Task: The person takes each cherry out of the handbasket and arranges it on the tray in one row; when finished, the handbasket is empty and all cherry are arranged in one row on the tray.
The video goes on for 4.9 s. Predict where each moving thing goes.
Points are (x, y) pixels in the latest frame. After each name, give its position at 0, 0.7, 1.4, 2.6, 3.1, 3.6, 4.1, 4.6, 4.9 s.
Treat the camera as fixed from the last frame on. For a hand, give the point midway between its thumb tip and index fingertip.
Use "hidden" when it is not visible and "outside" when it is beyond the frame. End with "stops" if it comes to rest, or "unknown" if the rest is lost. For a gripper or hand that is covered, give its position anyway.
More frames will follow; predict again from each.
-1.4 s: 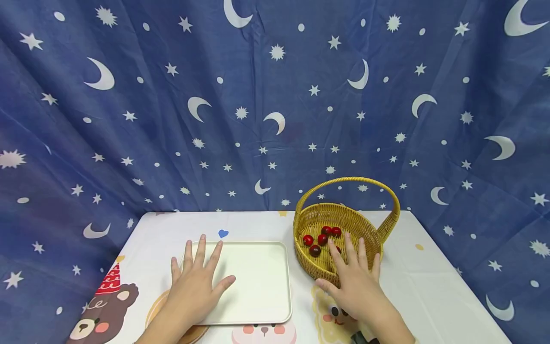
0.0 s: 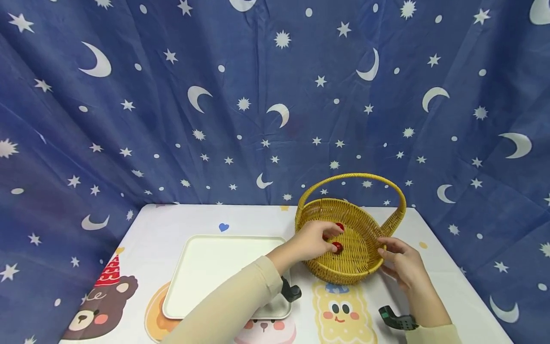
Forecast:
red cherry: (337, 247) (339, 247) (348, 238) (275, 250) (279, 252) hidden hidden hidden hidden
red cherry: (323, 235) (323, 235) (323, 235) (323, 235) (323, 235) (323, 235) (328, 240) (332, 245) (334, 247)
left hand: (339, 241) (340, 249) (354, 239) (276, 252) (281, 252) (302, 239) (336, 238) (331, 240) (334, 246)

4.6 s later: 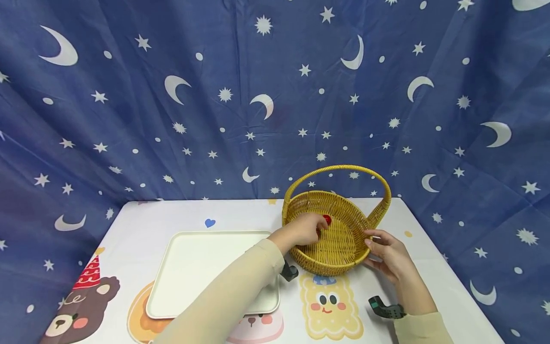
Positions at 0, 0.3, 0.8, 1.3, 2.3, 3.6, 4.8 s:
red cherry: (318, 237) (321, 240) (326, 229) (301, 229) (251, 247) hidden hidden
left hand: (319, 233) (322, 239) (329, 230) (305, 230) (253, 249) (303, 238) (313, 246)

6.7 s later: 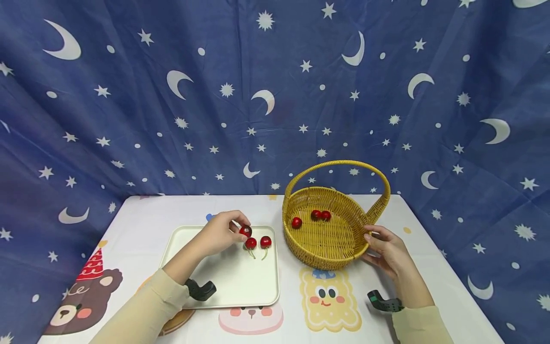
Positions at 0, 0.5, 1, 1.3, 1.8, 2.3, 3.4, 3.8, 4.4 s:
dark red cherry: (246, 231) (234, 243) (235, 245) (235, 244) hidden hidden (235, 244) stops
red cherry: (297, 223) (297, 223) (297, 223) (297, 223) (297, 223) (297, 223) (321, 237) (323, 229) (255, 232)
left hand: (247, 233) (236, 244) (237, 246) (237, 245) (255, 233) (313, 227) (322, 239) (325, 233) (263, 234)

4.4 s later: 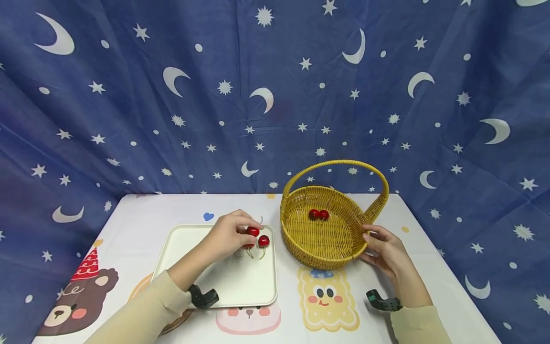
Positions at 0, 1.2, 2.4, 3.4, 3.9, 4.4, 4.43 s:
red cherry: (253, 231) (216, 243) hidden (214, 245) stops
dark red cherry: (314, 214) (314, 214) (314, 214) (314, 214) (320, 219) (298, 224) (294, 223)
left hand: (261, 234) (221, 246) (269, 227) (322, 222) (323, 225) (302, 228) (298, 228)

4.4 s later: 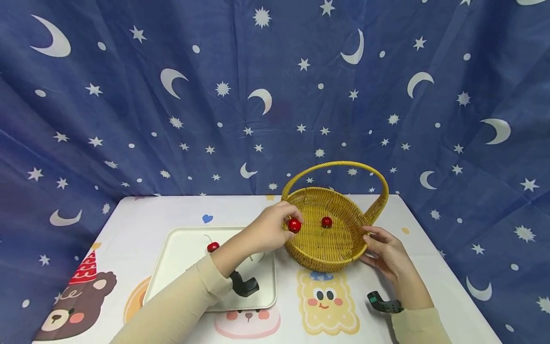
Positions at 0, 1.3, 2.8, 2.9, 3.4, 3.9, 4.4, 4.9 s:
dark red cherry: (294, 226) (196, 248) stops
red cherry: (327, 222) (327, 222) (327, 222) (327, 222) (327, 222) (326, 227) (323, 222) (296, 229)
left hand: (298, 230) (201, 250) (275, 237) (297, 233) (329, 223) (326, 234) (325, 226) (303, 233)

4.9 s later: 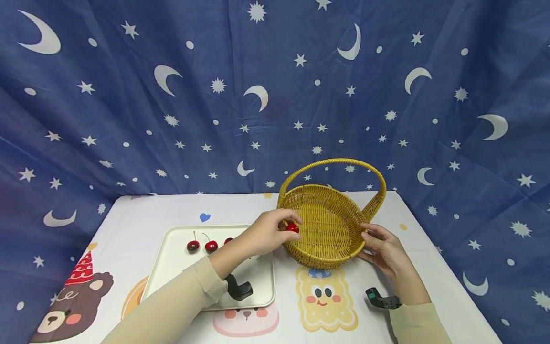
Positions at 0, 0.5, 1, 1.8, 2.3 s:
red cherry: (292, 228) (225, 229) (177, 235) (177, 246) (176, 247)
left hand: (301, 231) (236, 232) (182, 235) (176, 247) (175, 248)

